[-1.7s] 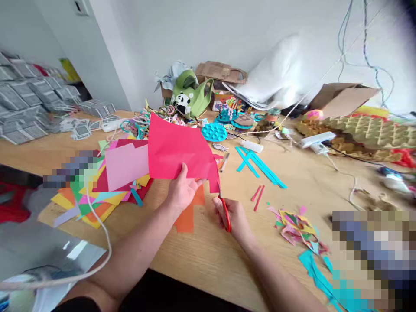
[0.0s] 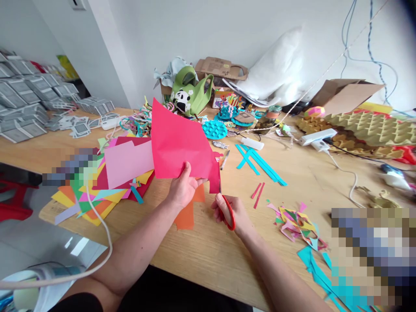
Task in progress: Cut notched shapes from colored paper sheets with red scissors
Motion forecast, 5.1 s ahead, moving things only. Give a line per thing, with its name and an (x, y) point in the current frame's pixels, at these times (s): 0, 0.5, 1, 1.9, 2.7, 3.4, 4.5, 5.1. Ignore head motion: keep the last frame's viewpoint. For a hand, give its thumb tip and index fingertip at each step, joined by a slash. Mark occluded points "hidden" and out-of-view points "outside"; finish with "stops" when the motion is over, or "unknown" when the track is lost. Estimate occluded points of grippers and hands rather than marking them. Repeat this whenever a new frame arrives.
large red paper sheet: (180, 147) (181, 147) (181, 148) (182, 150) (183, 149) (184, 149) (186, 154) (185, 153)

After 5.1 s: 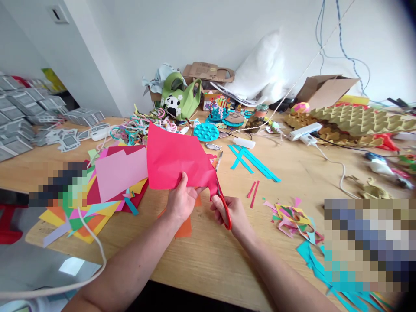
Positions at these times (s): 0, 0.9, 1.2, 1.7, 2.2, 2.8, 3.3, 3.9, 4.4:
red-handled scissors: (224, 207) (214, 218) (215, 216) (216, 213) (218, 211) (219, 209) (220, 207) stops
large red paper sheet: (177, 159) (170, 156) (176, 157) (182, 159) (185, 161) (187, 162) (188, 163) stops
left hand: (186, 171)/(191, 164) (174, 165)/(181, 158) (181, 168)/(192, 159) (185, 170)/(199, 163) (188, 171)/(202, 166) (190, 173)/(209, 175) (192, 174)/(209, 175) (192, 175)/(211, 176) (195, 176)/(218, 184)
right hand: (210, 195)/(213, 211) (203, 209)/(204, 228) (205, 203)/(202, 224) (206, 199)/(203, 218) (208, 197)/(205, 217) (210, 194)/(208, 214) (211, 194)/(209, 212) stops

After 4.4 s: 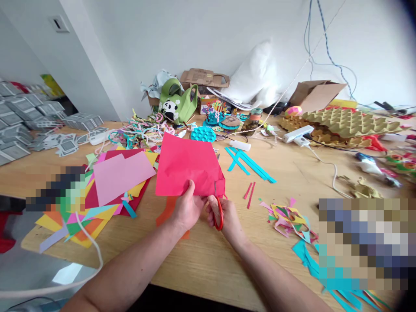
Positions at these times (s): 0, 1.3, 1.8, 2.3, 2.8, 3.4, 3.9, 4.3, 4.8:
red-handled scissors: (218, 207) (228, 199) (225, 201) (227, 202) (222, 204) (214, 214) (217, 210) (226, 201) (230, 198)
large red paper sheet: (188, 167) (187, 165) (188, 168) (188, 164) (191, 166) (187, 163) (149, 182) (117, 197) (117, 197)
small red paper rectangle: hidden (212, 197) (209, 201) (210, 201) (206, 208) (199, 213) (201, 209) (209, 199) (210, 192)
left hand: (193, 178)/(214, 185) (188, 176)/(200, 172) (185, 175)/(196, 172) (185, 175)/(195, 171) (191, 178)/(192, 173) (188, 177)/(188, 173) unknown
right hand: (209, 194)/(207, 211) (213, 194)/(218, 202) (210, 196)/(215, 203) (210, 197)/(216, 204) (205, 203)/(212, 205) (199, 211)/(207, 216) (200, 208)/(208, 211) (209, 198)/(216, 203) (215, 194)/(217, 199)

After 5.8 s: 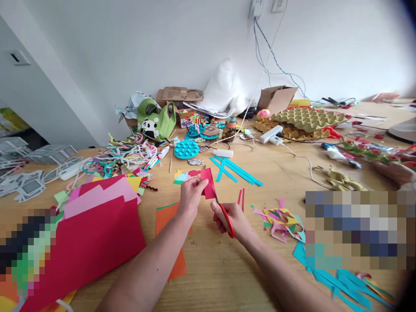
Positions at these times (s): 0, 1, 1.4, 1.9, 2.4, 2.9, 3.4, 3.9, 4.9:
small red paper rectangle: (208, 184) (213, 189) stops
left hand: (210, 180)/(206, 187) (218, 188)/(213, 195) (220, 189)/(215, 195) (220, 190)/(216, 197) (222, 191)/(217, 196) (220, 190)/(216, 195) (220, 191)/(217, 195) (220, 191)/(216, 195) (219, 188)/(215, 191)

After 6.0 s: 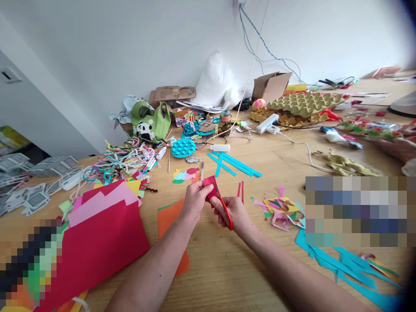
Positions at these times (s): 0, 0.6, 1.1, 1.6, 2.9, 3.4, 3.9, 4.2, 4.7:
red-handled scissors: (223, 206) (223, 208) (223, 208) (223, 208) (227, 205) (223, 212) (249, 188) (245, 191) (243, 187)
small red paper rectangle: (211, 188) (210, 190) (211, 190) (212, 191) (210, 198) (207, 209) (205, 219) stops
thin red paper strip: hidden hidden hidden hidden (221, 186) (231, 194) (231, 194) (232, 192) (215, 182)
right hand: (208, 199)/(216, 214) (207, 200)/(215, 216) (207, 199)/(214, 215) (207, 199)/(214, 214) (213, 194)/(219, 210) (209, 203)/(219, 214) (249, 185)/(247, 184) (246, 188)/(244, 187) (228, 189)/(230, 186)

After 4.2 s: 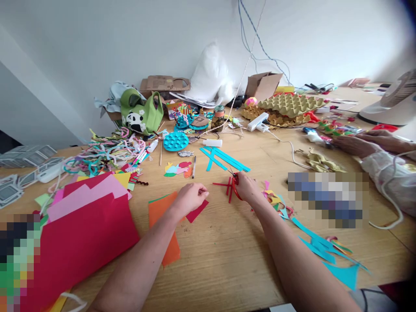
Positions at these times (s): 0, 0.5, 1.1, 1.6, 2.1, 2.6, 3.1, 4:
red-handled scissors: (235, 184) (234, 180) (226, 186) (224, 192) (225, 193) (224, 192) (223, 195) hidden
thin red paper strip: (223, 185) (209, 173) (200, 177) (194, 173) (192, 173) (194, 175) (199, 179) (198, 173)
left hand: (208, 193)/(209, 194) (214, 183)/(214, 184) (202, 174)/(202, 177) (199, 172)/(198, 174) (197, 171)/(196, 174) (201, 172)/(201, 176) (202, 172)/(201, 176) (209, 176)/(205, 180)
right hand: (236, 181)/(234, 180) (220, 182)/(222, 178) (211, 183)/(212, 183) (215, 186)/(218, 188) (216, 185)/(219, 189) (212, 186)/(212, 192) (208, 191)/(211, 196) unknown

